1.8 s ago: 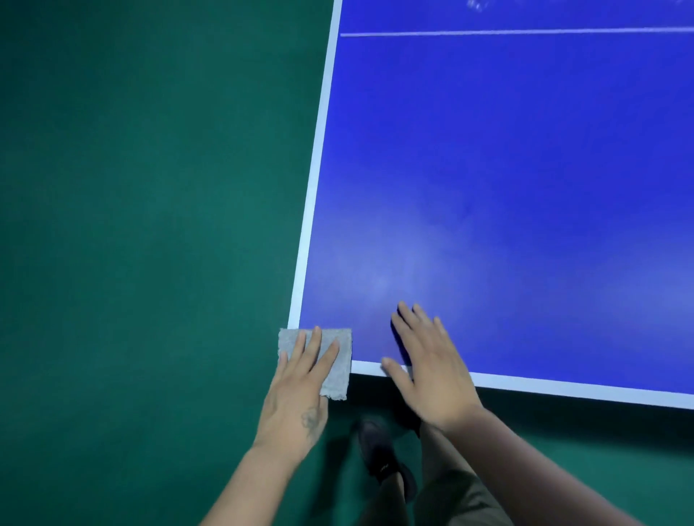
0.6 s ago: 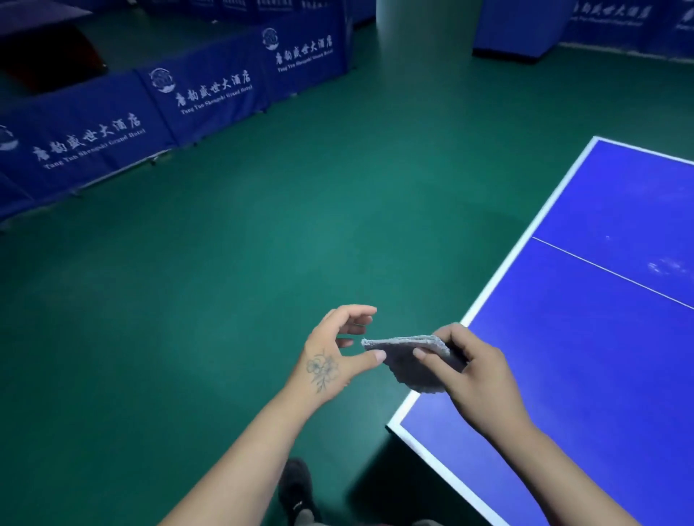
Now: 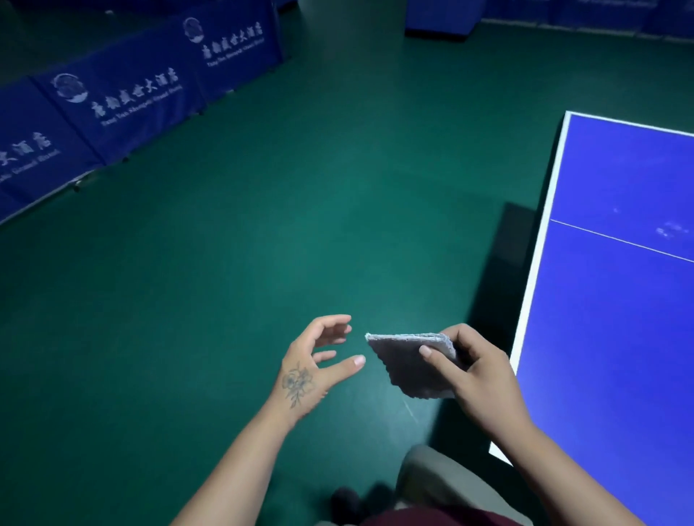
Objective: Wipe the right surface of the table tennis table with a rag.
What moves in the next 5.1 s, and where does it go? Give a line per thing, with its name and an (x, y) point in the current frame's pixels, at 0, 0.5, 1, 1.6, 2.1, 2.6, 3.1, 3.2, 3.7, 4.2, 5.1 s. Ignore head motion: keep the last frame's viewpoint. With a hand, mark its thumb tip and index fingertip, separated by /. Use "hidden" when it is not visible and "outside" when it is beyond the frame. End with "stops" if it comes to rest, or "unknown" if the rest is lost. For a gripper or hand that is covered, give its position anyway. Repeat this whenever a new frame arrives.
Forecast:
folded gray rag: (414, 362) (406, 249) (421, 163) (441, 100) (504, 67) (538, 41) (585, 30) (599, 35) outside outside outside
left hand: (363, 361)/(349, 323) (378, 246)/(372, 224) (398, 141)/(392, 135) (429, 79)/(435, 84) (488, 49)/(491, 56) (527, 23)/(533, 31) (584, 16)/(594, 25) (599, 18)/(609, 27) (692, 7)/outside outside outside
right hand: (424, 353)/(436, 359) (414, 245)/(420, 248) (425, 162)/(431, 164) (446, 100)/(449, 101) (506, 68)/(508, 68) (541, 42)/(543, 41) (588, 31)/(588, 29) (602, 36)/(602, 35) outside outside outside

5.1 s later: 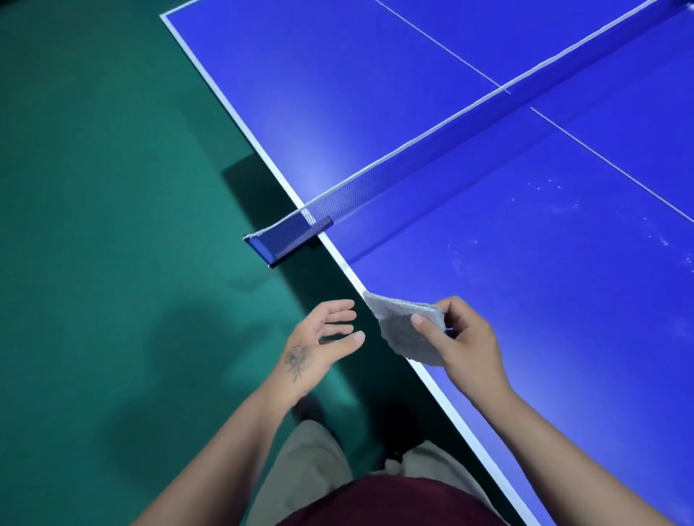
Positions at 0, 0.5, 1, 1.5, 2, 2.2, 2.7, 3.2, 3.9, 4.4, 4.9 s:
folded gray rag: (408, 328) (374, 221) (357, 236) (395, 230) (399, 207) (430, 214) (434, 189) (485, 191) (500, 179) (506, 145) (543, 135)
left hand: (362, 337)/(356, 305) (327, 235)/(331, 219) (323, 234)/(333, 211) (351, 238)/(357, 213) (365, 237)/(361, 214) (364, 238)/(361, 214) (405, 201)/(408, 181) (444, 176)/(449, 159) (463, 159)/(467, 144) (465, 163)/(467, 143) (465, 166)/(466, 146)
right hand: (417, 318)/(433, 331) (380, 225)/(384, 225) (343, 252)/(349, 238) (384, 225)/(398, 212) (387, 203)/(397, 190) (419, 210)/(432, 196) (421, 184)/(433, 172) (475, 182)/(490, 173) (487, 173)/(499, 162) (493, 137)/(505, 128) (530, 125)/(546, 118)

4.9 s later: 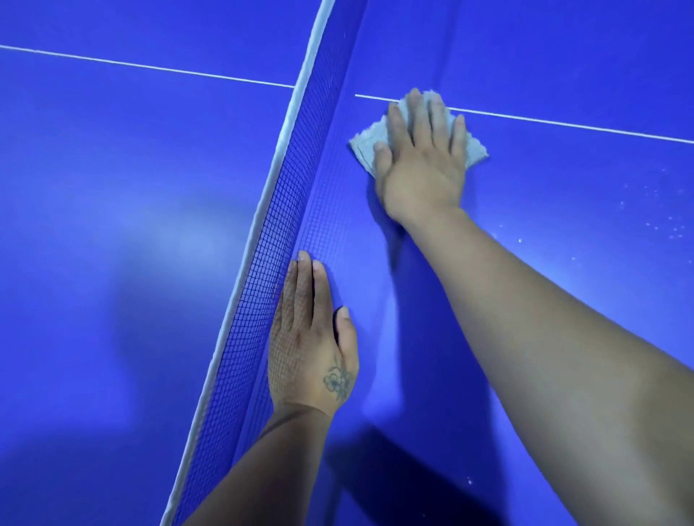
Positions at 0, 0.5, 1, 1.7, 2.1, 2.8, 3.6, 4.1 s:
folded gray rag: (419, 143) (446, 194) (441, 175) (514, 156) (523, 294) (493, 353) (492, 381) (457, 336)
left hand: (335, 305)/(307, 264) (333, 306)/(308, 265) (336, 307)/(309, 265) (398, 267)/(387, 215) (391, 264)/(387, 215) (393, 266)/(386, 217) (358, 383)/(344, 333) (353, 377)/(348, 329)
right hand: (385, 143)/(399, 103) (411, 201)/(420, 160) (408, 173)/(424, 136) (484, 147)/(511, 112) (488, 291)/(507, 250) (463, 349)/(471, 303) (460, 378)/(475, 331) (424, 331)/(447, 285)

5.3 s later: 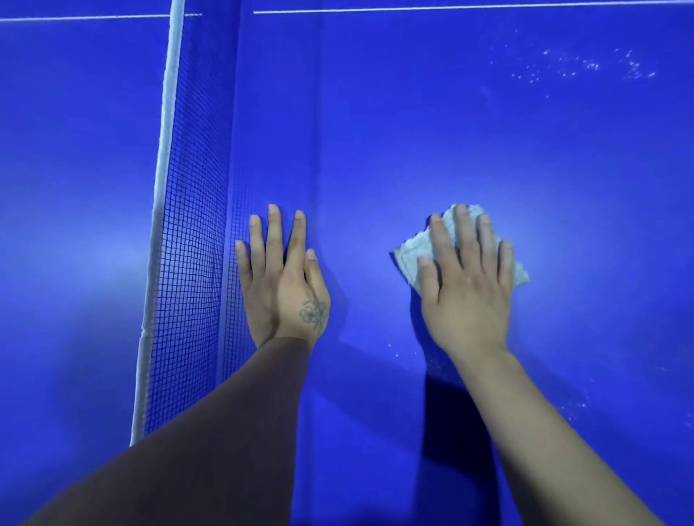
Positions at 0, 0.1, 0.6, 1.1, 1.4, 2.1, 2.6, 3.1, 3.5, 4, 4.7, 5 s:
folded gray rag: (460, 261) (463, 240) (410, 326) (400, 276) (393, 375) (390, 395) (469, 448) (392, 493) (504, 442) (456, 468) (497, 382) (558, 375)
left hand: (302, 251)/(291, 212) (303, 252)/(292, 212) (303, 250)/(291, 214) (304, 250)/(291, 213) (305, 254)/(292, 217) (316, 345)/(301, 301) (314, 345)/(297, 301) (317, 350)/(298, 304) (316, 349)/(297, 305) (429, 318)/(420, 266) (423, 297)/(410, 250) (422, 295)/(408, 251)
right hand: (433, 258)/(443, 220) (437, 233)/(453, 196) (384, 328)/(391, 285) (372, 271)/(391, 232) (365, 381)/(376, 336) (356, 391)/(373, 346) (437, 433)/(465, 392) (357, 497)/(374, 447) (472, 432)/(500, 388) (420, 471)/(438, 422) (462, 382)/(493, 335) (523, 369)/(562, 329)

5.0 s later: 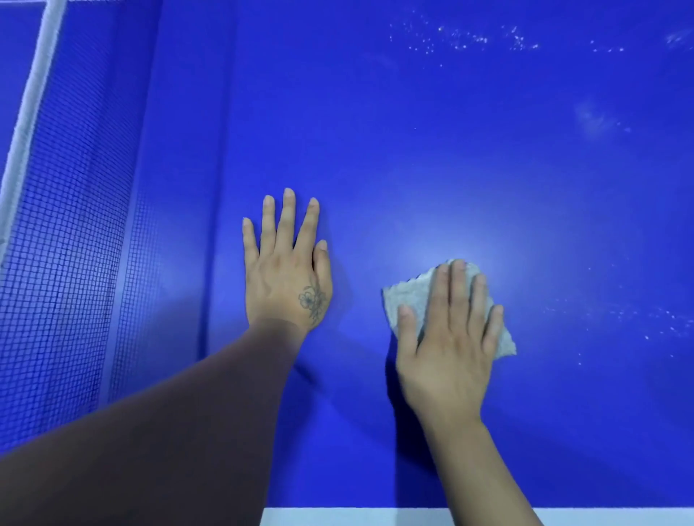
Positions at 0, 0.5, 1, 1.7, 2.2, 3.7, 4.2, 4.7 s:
folded gray rag: (449, 316) (399, 254) (443, 191) (461, 173) (412, 169) (383, 63) (407, 19) (408, 61)
left hand: (316, 240)/(306, 200) (312, 240)/(309, 202) (311, 243)/(307, 203) (311, 240)/(307, 205) (316, 81)/(295, 57) (309, 81)/(288, 53) stops
right hand: (415, 311)/(453, 272) (364, 255)/(395, 215) (410, 183)/(447, 151) (427, 167)/(459, 136) (379, 174)/(404, 133) (353, 69)/(382, 26) (376, 11)/outside (378, 68)/(405, 28)

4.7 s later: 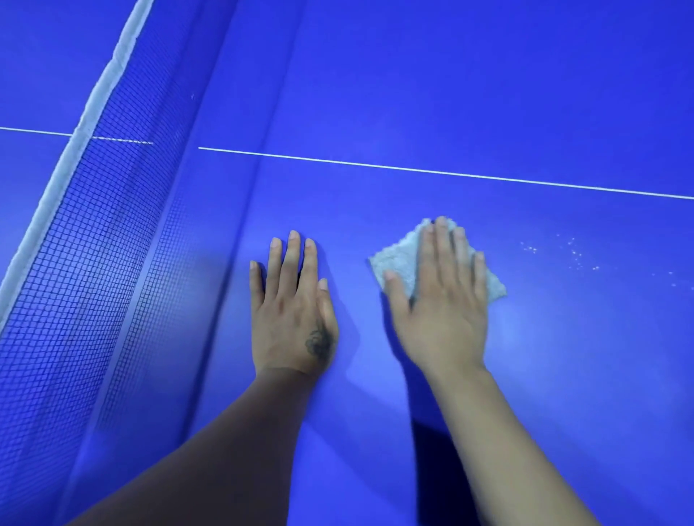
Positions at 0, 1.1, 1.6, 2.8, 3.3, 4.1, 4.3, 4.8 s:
folded gray rag: (436, 271) (529, 242) (542, 304) (552, 234) (588, 348) (596, 395) (566, 354) (618, 489)
left hand: (315, 282)/(302, 242) (409, 291)/(380, 246) (409, 293)/(382, 251) (408, 293)/(384, 249) (407, 291)/(384, 251) (414, 322)/(385, 278) (434, 460)/(406, 403) (429, 465)/(404, 406)
right hand: (399, 274)/(438, 229) (494, 228)/(548, 204) (503, 298)/(547, 259) (515, 224)/(559, 194) (547, 342)/(591, 299) (554, 389)/(605, 346) (527, 342)/(585, 311) (567, 481)/(619, 429)

